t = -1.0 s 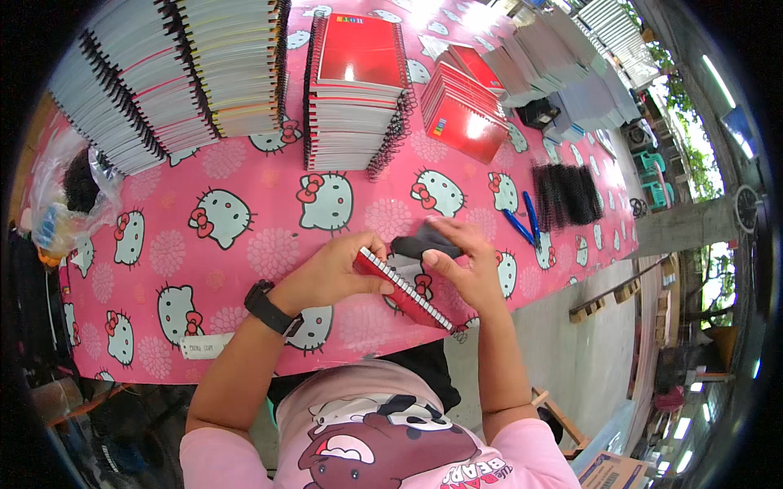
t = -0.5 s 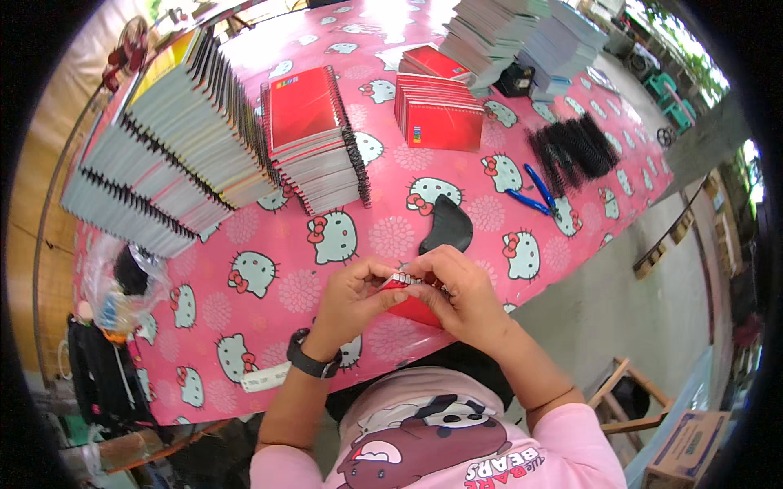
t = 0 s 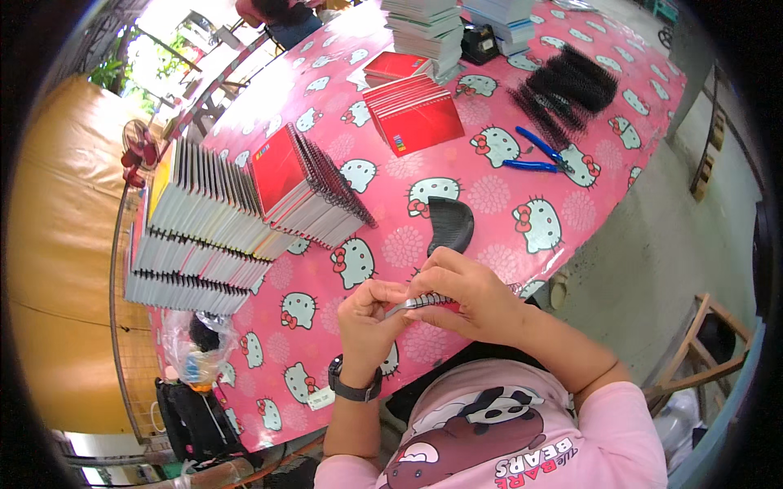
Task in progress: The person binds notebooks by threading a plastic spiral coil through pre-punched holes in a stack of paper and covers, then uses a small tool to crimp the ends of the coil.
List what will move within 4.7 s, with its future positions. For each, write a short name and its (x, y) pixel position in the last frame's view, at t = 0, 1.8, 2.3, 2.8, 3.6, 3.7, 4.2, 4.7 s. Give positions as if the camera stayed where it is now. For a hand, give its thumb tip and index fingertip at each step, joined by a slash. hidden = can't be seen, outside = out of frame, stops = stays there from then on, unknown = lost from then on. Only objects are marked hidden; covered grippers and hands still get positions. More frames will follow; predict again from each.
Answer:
red spiral notebook: (418, 306) (287, 168) (280, 178) (291, 169) stops
left hand: (415, 309)/(401, 296) (263, 198)/(259, 186) (248, 215)/(251, 194) (258, 203)/(263, 181) (256, 218)/(257, 192) (251, 219)/(254, 191) (290, 207)/(260, 187) (283, 211)/(258, 189)
right hand: (416, 316)/(413, 292) (281, 115)/(285, 133) (271, 129)/(272, 139) (286, 124)/(284, 132) (292, 115)/(287, 133) (290, 117)/(288, 128) (287, 124)/(285, 132) (284, 129)/(282, 135)

